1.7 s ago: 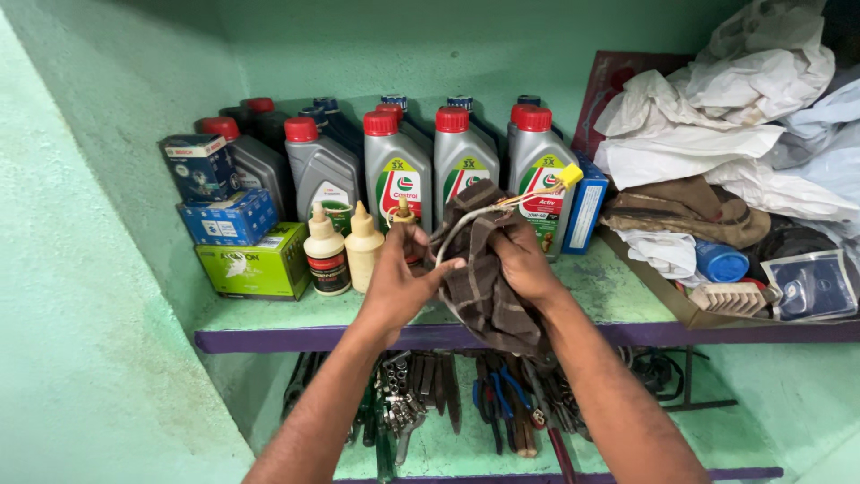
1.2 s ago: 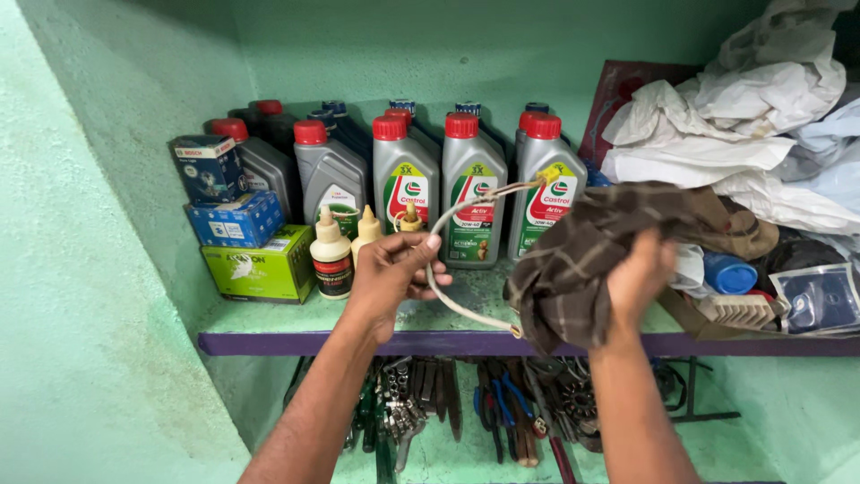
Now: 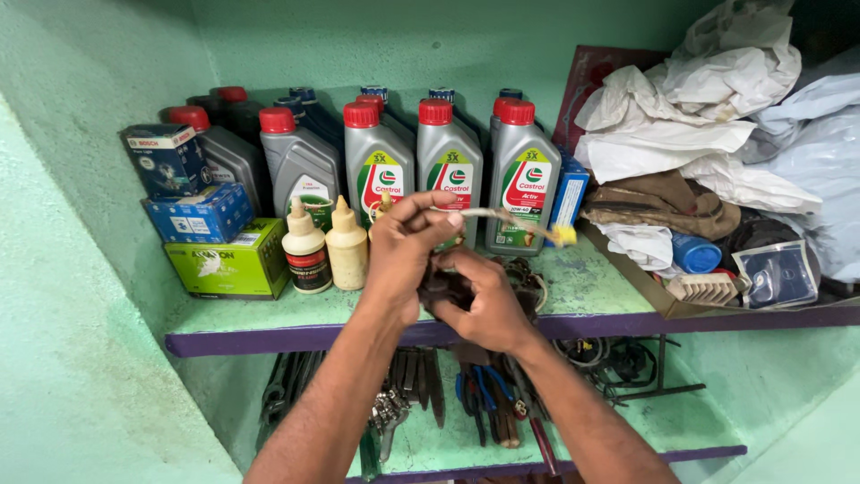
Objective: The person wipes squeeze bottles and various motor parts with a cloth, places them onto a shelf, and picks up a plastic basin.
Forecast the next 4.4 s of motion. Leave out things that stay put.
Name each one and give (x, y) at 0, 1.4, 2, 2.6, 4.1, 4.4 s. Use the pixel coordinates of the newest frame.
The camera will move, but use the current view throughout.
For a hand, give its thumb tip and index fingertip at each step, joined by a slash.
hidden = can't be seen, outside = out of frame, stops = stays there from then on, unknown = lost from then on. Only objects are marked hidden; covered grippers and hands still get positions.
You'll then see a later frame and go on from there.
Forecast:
brown checked cloth: (450, 285) (497, 253) (389, 296) (423, 308) (497, 287) (501, 285)
small stator with white cable and yellow plug: (464, 262) hidden (505, 283) (586, 283) (576, 257) (582, 263)
left hand: (456, 221)/(453, 201) (484, 310)/(433, 197) (381, 260)/(379, 231) (429, 289)/(422, 249) (517, 279)/(510, 238) (516, 279)/(510, 238)
right hand: (435, 300)/(435, 266) (505, 199)/(509, 165) (512, 315)/(489, 266) (570, 304)/(594, 270) (600, 289)/(576, 249) (624, 291)/(626, 245)

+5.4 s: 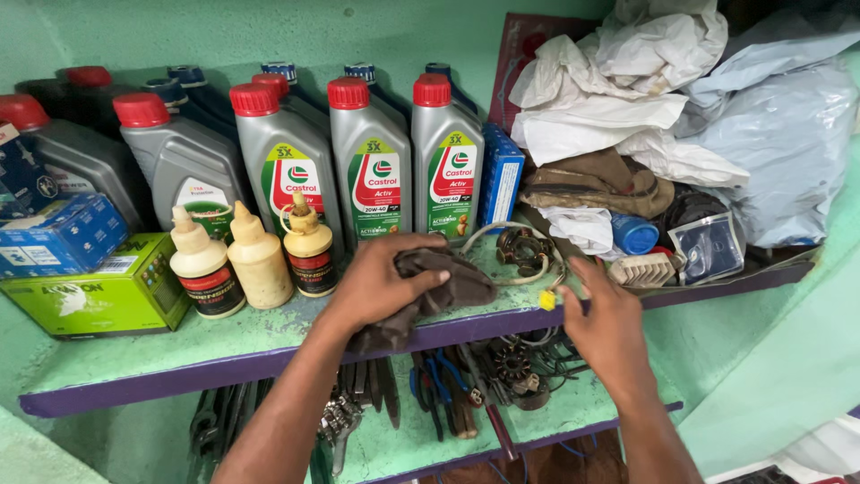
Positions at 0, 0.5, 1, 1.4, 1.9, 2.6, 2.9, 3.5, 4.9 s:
brown checked cloth: (433, 289) (423, 282) (381, 304) (381, 304) (381, 304) (381, 304) (381, 304) (381, 304) (370, 371)
large copper-wound stator with black cable: (511, 362) (511, 362) (511, 362) (511, 362) (520, 368) (525, 367) (507, 412) outside (287, 449)
left hand: (442, 280)/(441, 243) (447, 294)/(407, 253) (440, 393)/(419, 377) (519, 481)/(512, 461) outside (522, 460)/(500, 432) (483, 423)/(486, 395) outside/(354, 433) (222, 420)/(252, 368)
right hand: (565, 292)/(572, 258) (557, 401)/(555, 385) (537, 454)/(534, 444) (518, 395)/(542, 353) (500, 379)/(531, 347) (506, 386)/(543, 343) (485, 443)/(520, 381) outside/(446, 406) (344, 396)/(345, 367)

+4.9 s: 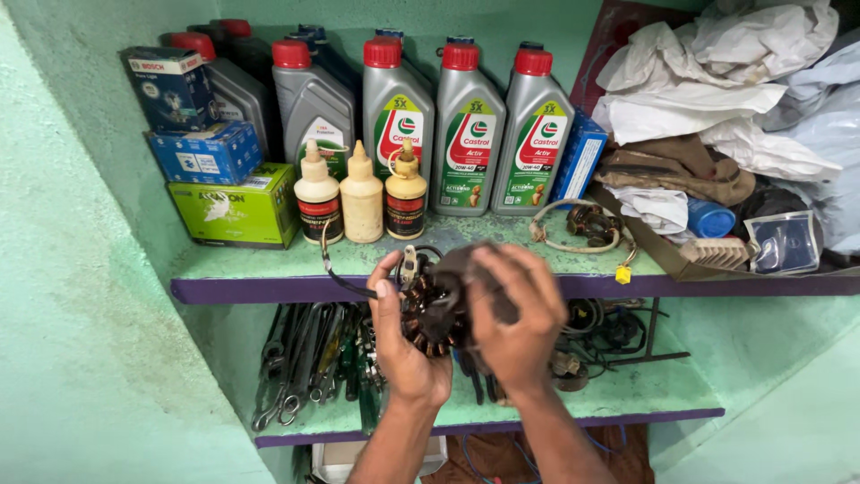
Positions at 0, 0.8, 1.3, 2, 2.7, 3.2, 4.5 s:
brown checked cloth: (464, 289) (454, 335) (480, 306) (515, 366) (464, 236) (541, 224) (466, 273)
large copper-wound stator with black cable: (427, 312) (466, 273) (485, 271) (518, 272) (536, 287) (541, 271) (565, 294)
left hand: (377, 285)/(395, 255) (385, 256)/(421, 228) (408, 261)/(440, 233) (450, 271)/(458, 236) (476, 277)/(493, 268) (481, 285)/(481, 258) (540, 334)/(483, 310)
right hand: (467, 284)/(477, 257) (470, 353)/(463, 315) (488, 329)/(481, 290) (550, 319)/(507, 307) (503, 234)/(503, 221) (582, 204)/(568, 195) (487, 279)/(481, 254)

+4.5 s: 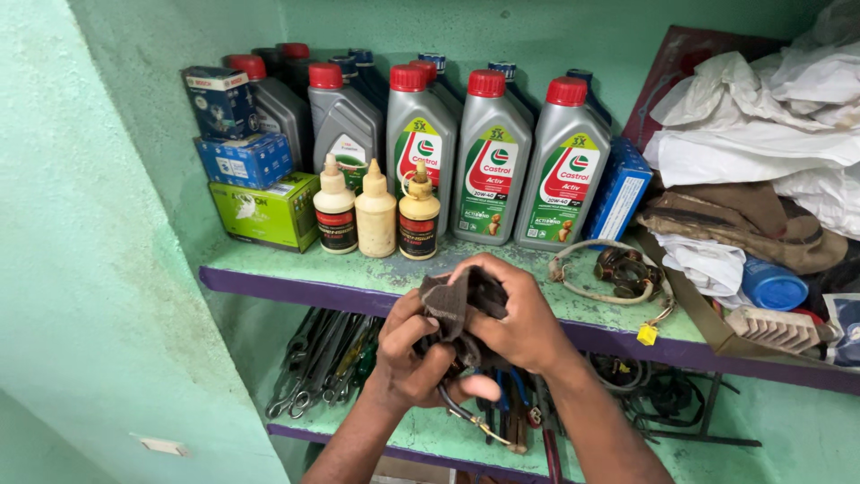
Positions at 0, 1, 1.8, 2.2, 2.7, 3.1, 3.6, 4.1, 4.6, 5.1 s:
brown checked cloth: (457, 307) (454, 310) (453, 322) (498, 280) (447, 292) (444, 286) (458, 265) (452, 266) (461, 268) (463, 252)
large copper-wound stator with black cable: (457, 352) (439, 343) (441, 344) (453, 333) (463, 365) (486, 345) (630, 323) (637, 238) (625, 252) (624, 256)
left hand: (495, 388)/(442, 350) (389, 312)/(431, 278) (389, 289)/(441, 275) (391, 284)/(441, 270) (402, 300)/(448, 281) (407, 303)/(434, 266) (519, 350)/(464, 235) (504, 318)/(486, 257) (501, 324)/(495, 260) (497, 321)/(509, 260)
right hand: (453, 317)/(452, 290) (460, 315)/(454, 275) (452, 337)/(442, 313) (507, 279)/(500, 255) (465, 340)/(459, 303) (494, 363)/(507, 330) (641, 341)/(626, 320) (658, 234)/(656, 232) (637, 233)/(658, 237) (696, 281)/(703, 272)

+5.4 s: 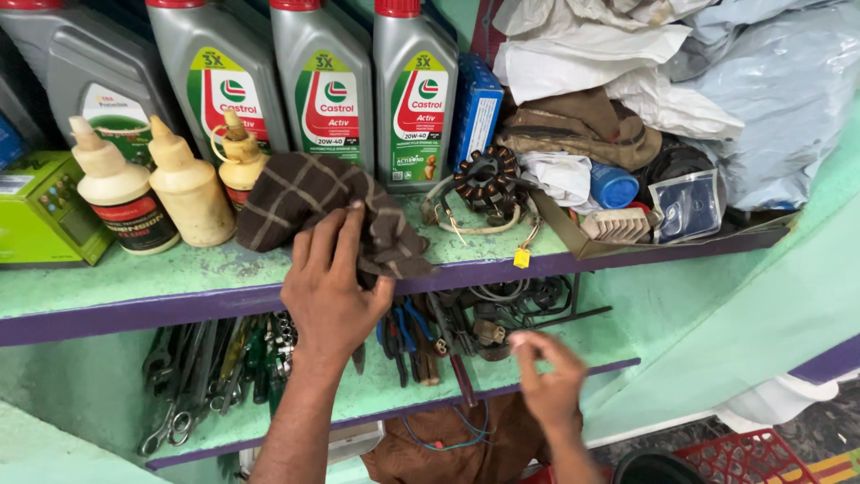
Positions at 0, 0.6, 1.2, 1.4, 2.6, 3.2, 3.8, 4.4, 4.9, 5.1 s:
brown checked cloth: (329, 208) (353, 217) (353, 217) (353, 217) (353, 217) (353, 217) (353, 217) (302, 213) (216, 316) (167, 418)
bell-shaped metal motor part: hidden hidden hidden hidden (440, 325) (372, 360) (312, 405) (186, 400) (165, 398) (115, 389)
left hand: (381, 271)/(359, 208) (429, 348)/(413, 326) (451, 379)/(445, 374) (446, 393)/(437, 389) (462, 365)/(413, 319) (373, 398)/(342, 381) (265, 445)/(308, 359) (101, 404)/(200, 342) (47, 402)/(156, 336) (20, 398)/(156, 333)
right hand: (524, 341)/(518, 334) (488, 344)/(488, 337) (462, 299)/(460, 279) (462, 298)/(460, 280) (452, 345)/(454, 290) (397, 367)/(411, 334) (344, 392)/(352, 364) (267, 267)/(278, 211) (168, 393)/(139, 365) (136, 458)/(98, 428)

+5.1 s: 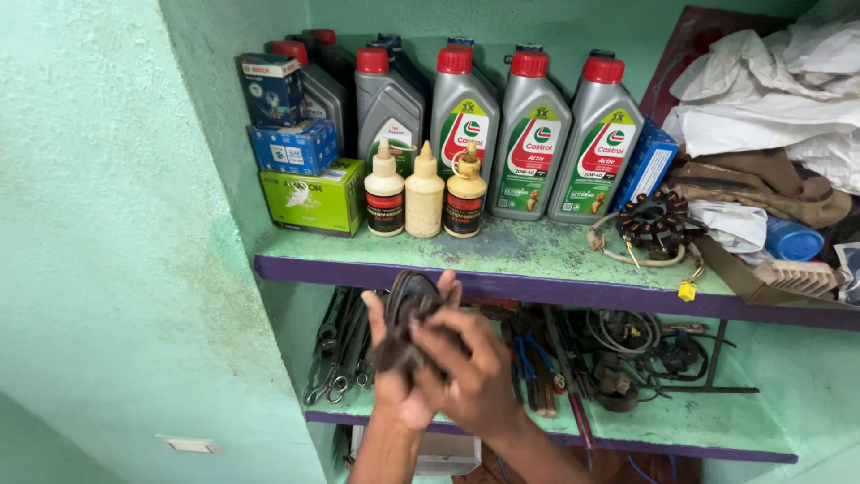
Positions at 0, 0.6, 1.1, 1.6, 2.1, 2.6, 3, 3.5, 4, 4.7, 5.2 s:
brown checked cloth: (410, 347) (472, 260) (464, 317) (445, 340) (484, 338) (564, 231) (656, 278) (692, 378) (677, 380) (655, 383) (649, 391)
bell-shaped metal motor part: (410, 307) (425, 344) (431, 352) (427, 369) (466, 352) (506, 328) (543, 250) (585, 208) (584, 218) (590, 210) (594, 206)
left hand: (365, 296)/(437, 277) (407, 337)/(426, 312) (477, 394)/(425, 322) (473, 364)/(455, 325) (490, 366)/(460, 320) (535, 339)/(492, 298) (582, 280)/(527, 219) (611, 229)/(586, 188) (603, 244)/(579, 196) (592, 242)/(575, 189) (589, 236)/(580, 173)
right hand: (421, 353)/(417, 320) (474, 262)/(483, 250) (455, 327)/(458, 305) (455, 349)/(456, 314) (488, 337)/(497, 295) (573, 219)/(612, 203) (669, 266)/(702, 248) (708, 362)/(725, 344) (706, 371)/(718, 356) (675, 374)/(684, 359) (670, 381)/(676, 366)

